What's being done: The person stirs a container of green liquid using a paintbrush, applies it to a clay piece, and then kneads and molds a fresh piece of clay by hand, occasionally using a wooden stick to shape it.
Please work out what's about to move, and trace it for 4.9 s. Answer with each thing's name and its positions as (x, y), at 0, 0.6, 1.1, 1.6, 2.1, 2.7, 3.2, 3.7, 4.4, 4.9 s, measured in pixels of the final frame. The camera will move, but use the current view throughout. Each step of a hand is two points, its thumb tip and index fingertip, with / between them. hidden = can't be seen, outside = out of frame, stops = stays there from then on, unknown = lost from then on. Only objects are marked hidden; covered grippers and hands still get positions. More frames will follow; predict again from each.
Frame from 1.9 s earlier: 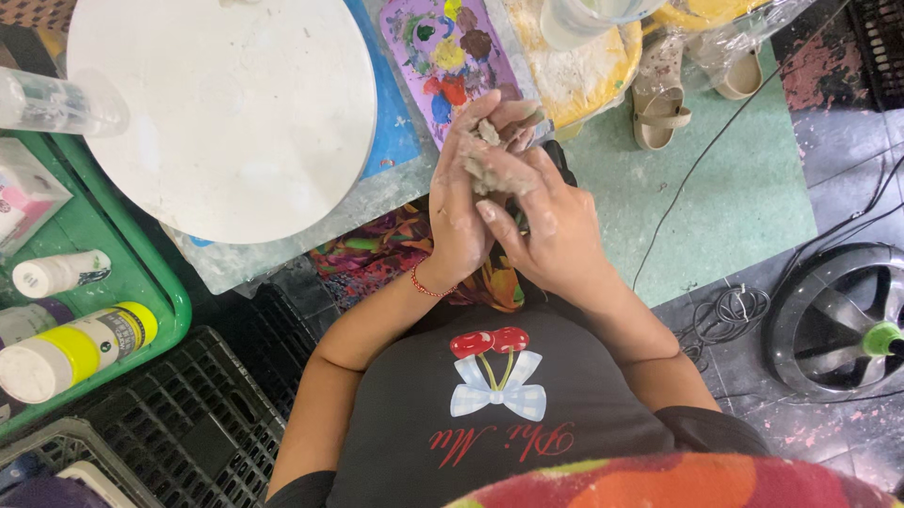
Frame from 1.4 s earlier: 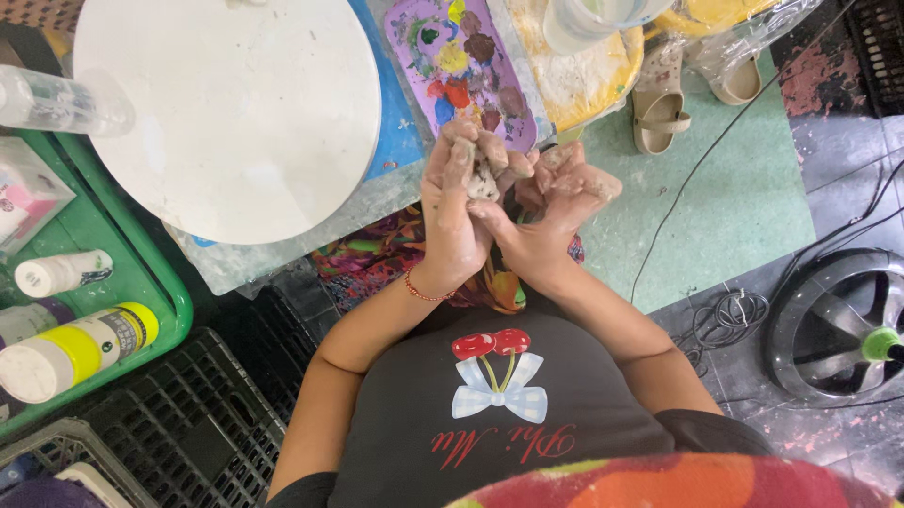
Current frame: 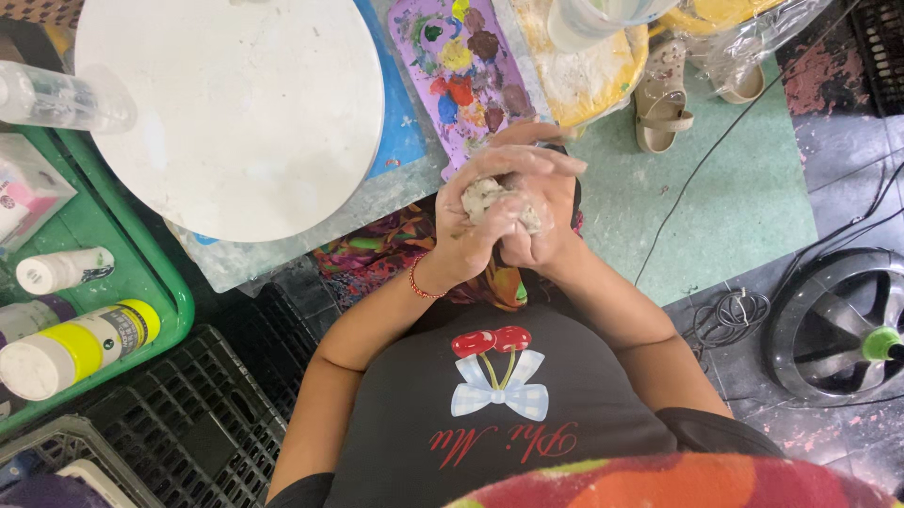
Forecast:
lump of gray clay: (492, 202) (493, 191) (482, 192) (433, 170) (440, 159) (437, 157) (496, 192) (501, 196) (510, 183) (521, 181)
left hand: (503, 203)/(534, 175) (490, 180)/(526, 122) (444, 154)/(492, 176) (395, 117)/(416, 169) (449, 138)/(449, 140) (469, 152)/(444, 68) (479, 188)/(502, 134) (491, 180)/(491, 191) (484, 162)/(509, 175) (507, 192)/(523, 180)
right hand: (492, 220)/(483, 182) (495, 213)/(489, 181) (495, 211)/(486, 170) (557, 191)/(538, 179) (527, 157)/(531, 153) (495, 165)/(501, 80) (487, 201)/(496, 184) (512, 197)/(516, 168) (551, 187)/(554, 164) (512, 190)/(522, 161)

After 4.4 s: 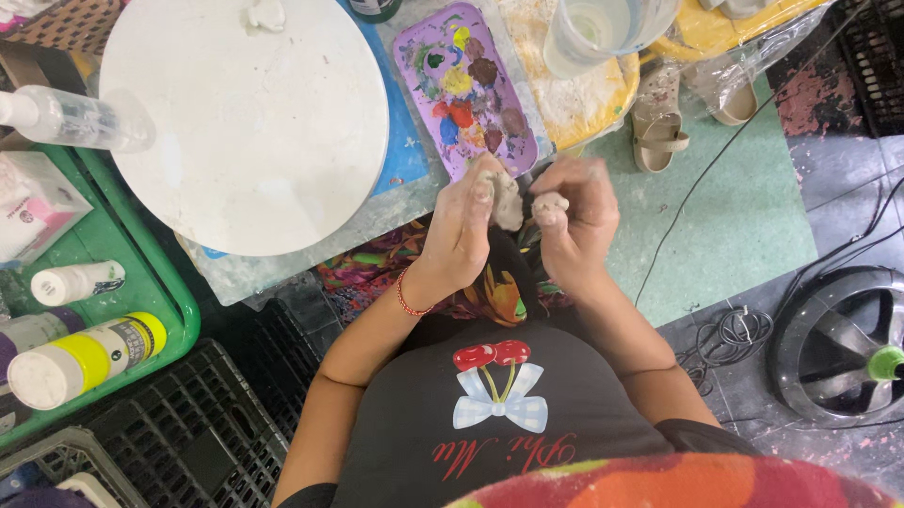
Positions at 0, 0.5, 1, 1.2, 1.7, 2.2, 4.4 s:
lump of gray clay: (507, 200) (518, 199) (531, 208) (534, 201) (524, 198) (526, 185) (507, 140)
left hand: (483, 181)/(506, 193) (504, 209)/(520, 198) (520, 214)/(527, 199) (520, 204)/(525, 180) (525, 203)/(521, 197) (523, 195)/(518, 177) (491, 149)/(490, 132)
right hand: (546, 204)/(549, 183) (509, 208)/(519, 181) (527, 206)/(532, 189) (532, 211)/(532, 181) (532, 208)/(526, 193) (543, 188)/(537, 181) outside

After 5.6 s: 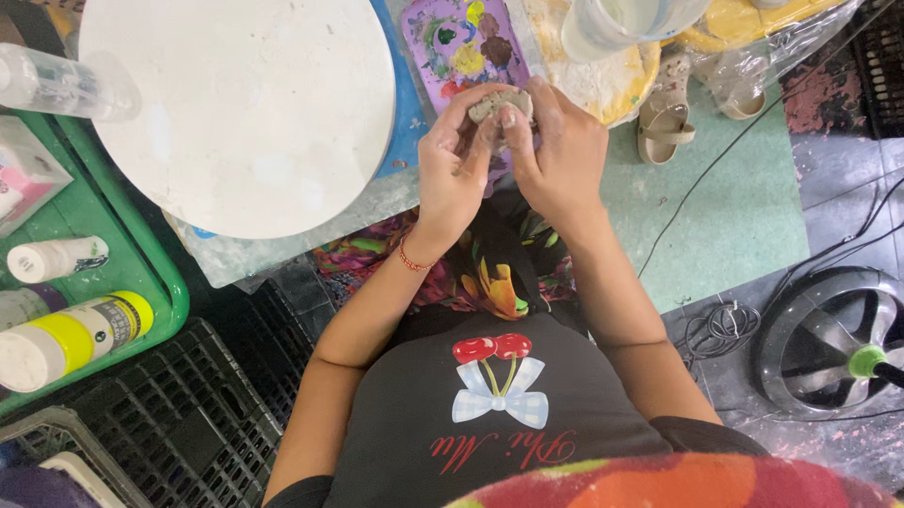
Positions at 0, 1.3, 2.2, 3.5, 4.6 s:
lump of gray clay: (500, 107) (518, 118) (515, 122) (503, 133) (505, 148)
left hand: (499, 118)/(505, 89) (501, 139)/(504, 67) (484, 127)/(490, 60) (474, 127)/(536, 88) (492, 149)/(533, 118)
right hand: (509, 110)/(527, 80) (523, 119)/(518, 114) (558, 123)/(515, 92) (531, 130)/(511, 112) (509, 147)/(505, 134)

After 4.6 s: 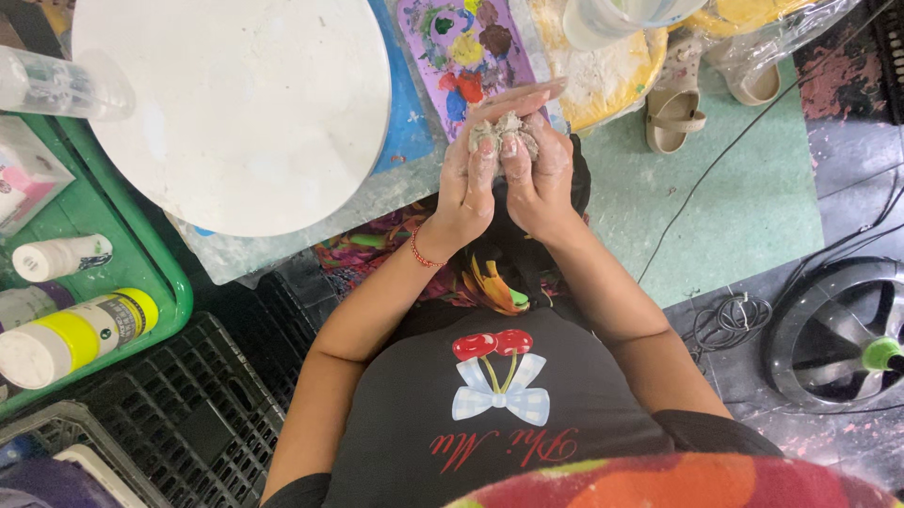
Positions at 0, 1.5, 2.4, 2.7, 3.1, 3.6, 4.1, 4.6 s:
lump of gray clay: (503, 140) (515, 135) (487, 148) (465, 133) (474, 140) (482, 140) (473, 145) (482, 149)
left hand: (488, 141)/(530, 109) (507, 151)/(514, 76) (463, 91)/(484, 126) (438, 61)/(457, 130) (461, 80)/(465, 138) (471, 90)/(483, 144) (463, 89)/(461, 147) (459, 87)/(463, 141)
right hand: (508, 139)/(503, 126) (513, 128)/(500, 124) (464, 144)/(523, 86) (491, 192)/(544, 94) (559, 145)/(546, 105) (486, 171)/(518, 84) (497, 194)/(502, 97) (467, 179)/(495, 100)

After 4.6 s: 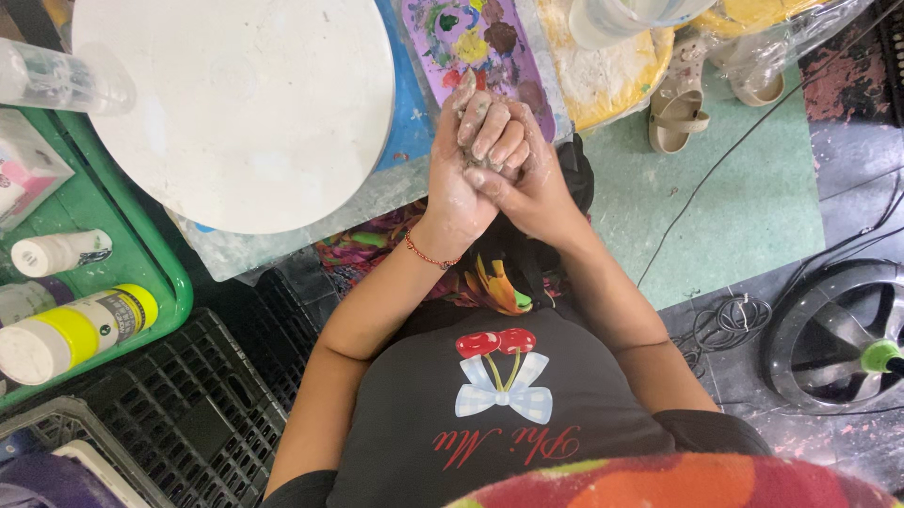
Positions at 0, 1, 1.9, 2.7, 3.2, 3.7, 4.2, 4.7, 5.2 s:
lump of gray clay: (483, 148) (484, 155) (483, 162) (489, 176) (480, 167) (494, 163) (496, 166) (483, 180) (505, 167)
left hand: (461, 86)/(465, 140) (468, 112)/(511, 51) (473, 105)/(506, 42) (441, 106)/(523, 82) (406, 97)/(501, 64) (461, 111)/(523, 78) (466, 106)/(527, 73) (442, 112)/(513, 131) (457, 123)/(527, 123)
right hand: (469, 178)/(497, 99) (505, 149)/(495, 94) (495, 189)/(491, 99) (496, 173)/(526, 105) (467, 221)/(477, 138) (482, 183)/(490, 134) (489, 187)/(490, 129) (499, 182)/(475, 126) (495, 179)/(495, 138)

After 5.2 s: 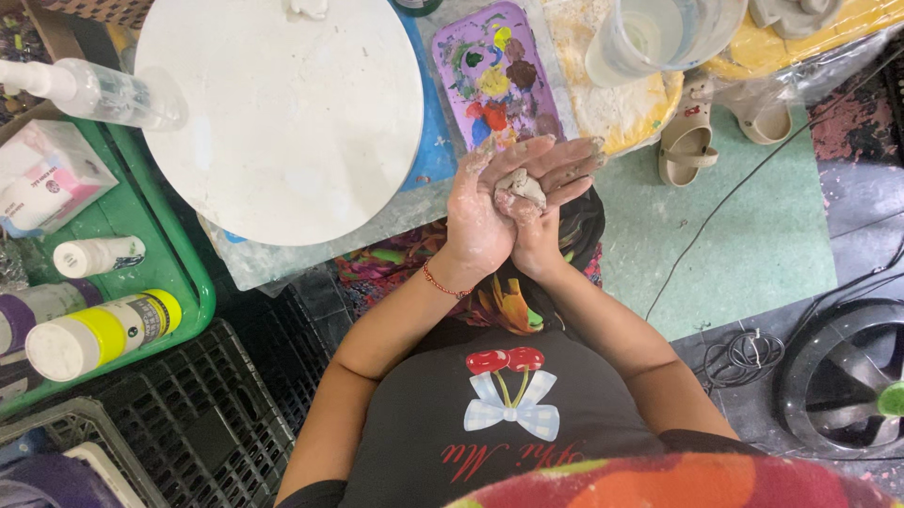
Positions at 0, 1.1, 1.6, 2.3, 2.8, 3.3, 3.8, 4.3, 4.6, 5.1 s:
lump of gray clay: (520, 190) (510, 211) (517, 211) (527, 202) (529, 198) (585, 181) (571, 192) (587, 199) (588, 192) (578, 187)
left hand: (477, 149)/(542, 150) (441, 151)/(550, 121) (505, 171)/(548, 158) (463, 238)/(503, 128) (479, 240)/(502, 115) (563, 297)/(557, 176) (545, 289)/(549, 171) (517, 288)/(546, 164) (490, 269)/(535, 177) (508, 220)/(521, 142)
right hand: (509, 202)/(510, 165) (500, 219)/(500, 182) (582, 157)/(586, 109) (591, 167)/(557, 104) (591, 143)/(558, 87) (642, 141)/(598, 104) (547, 182)/(642, 70) (638, 160)/(618, 111) (682, 125)/(612, 170) (636, 132)/(593, 154)

